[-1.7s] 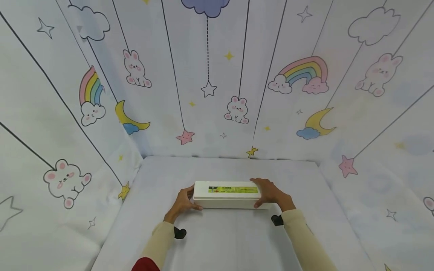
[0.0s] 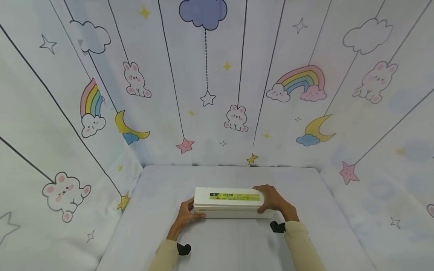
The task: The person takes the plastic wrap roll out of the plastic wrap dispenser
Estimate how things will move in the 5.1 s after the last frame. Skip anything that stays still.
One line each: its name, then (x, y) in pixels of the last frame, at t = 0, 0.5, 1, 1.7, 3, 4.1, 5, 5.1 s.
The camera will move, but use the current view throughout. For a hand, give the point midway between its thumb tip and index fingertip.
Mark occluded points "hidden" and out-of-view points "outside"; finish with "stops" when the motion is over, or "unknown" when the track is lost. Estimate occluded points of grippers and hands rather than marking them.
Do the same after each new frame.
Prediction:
white dispenser lid with green label: (232, 196) (233, 195) (233, 194) (235, 192) (242, 186) (247, 185) (251, 183) (252, 184)
right hand: (256, 202) (258, 200) (259, 200) (261, 198) (268, 195) (272, 197) (276, 198) (276, 198)

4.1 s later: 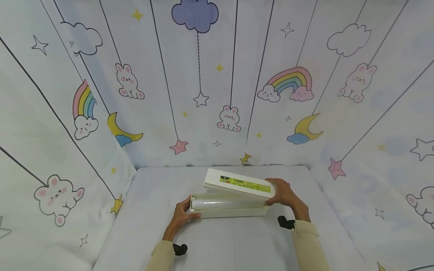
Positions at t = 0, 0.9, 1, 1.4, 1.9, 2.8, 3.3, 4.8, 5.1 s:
white dispenser lid with green label: (241, 184) (245, 181) (245, 182) (248, 180) (253, 179) (258, 180) (259, 180) (263, 180) (264, 180)
right hand: (265, 194) (269, 194) (269, 195) (273, 194) (278, 194) (283, 196) (284, 197) (287, 197) (288, 198)

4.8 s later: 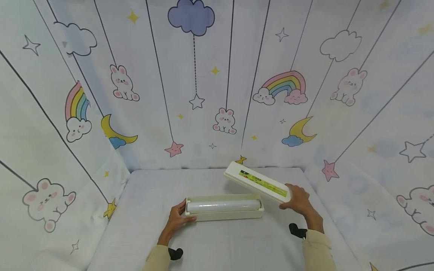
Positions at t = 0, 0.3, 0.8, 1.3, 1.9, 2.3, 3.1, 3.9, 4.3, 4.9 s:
white dispenser lid with green label: (258, 182) (260, 182) (261, 182) (263, 183) (266, 184) (268, 183) (271, 186) (276, 188) (277, 189) (279, 192)
right hand: (282, 199) (283, 199) (284, 199) (287, 201) (290, 203) (291, 202) (295, 205) (299, 208) (300, 210) (302, 212)

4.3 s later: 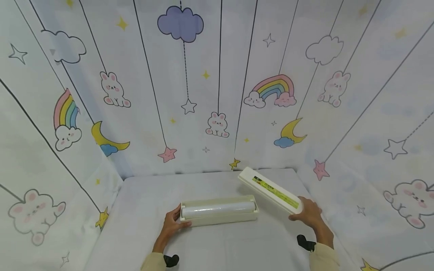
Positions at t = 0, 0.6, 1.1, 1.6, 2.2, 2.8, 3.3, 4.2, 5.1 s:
white dispenser lid with green label: (271, 190) (272, 193) (273, 194) (274, 194) (274, 195) (275, 196) (278, 199) (280, 204) (282, 211)
right hand: (294, 210) (296, 212) (297, 213) (298, 213) (298, 215) (299, 216) (302, 220) (305, 225) (307, 235)

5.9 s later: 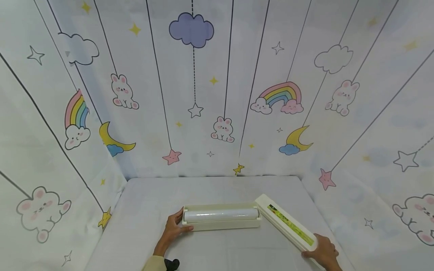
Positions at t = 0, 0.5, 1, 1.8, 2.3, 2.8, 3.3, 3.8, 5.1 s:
right hand: (310, 250) (309, 251) (308, 249) (303, 211) (273, 185) (254, 191) (245, 210) (245, 214) (244, 215)

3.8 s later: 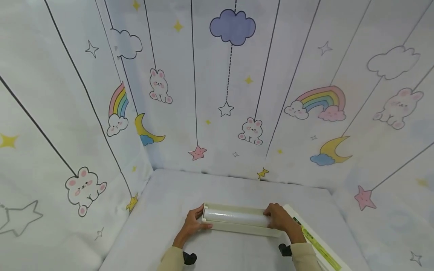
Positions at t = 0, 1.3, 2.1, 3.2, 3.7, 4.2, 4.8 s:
plastic wrap roll: (241, 218) (240, 218) (244, 209) (245, 194) stops
right hand: (267, 222) (267, 222) (270, 217) (270, 201) (270, 199) stops

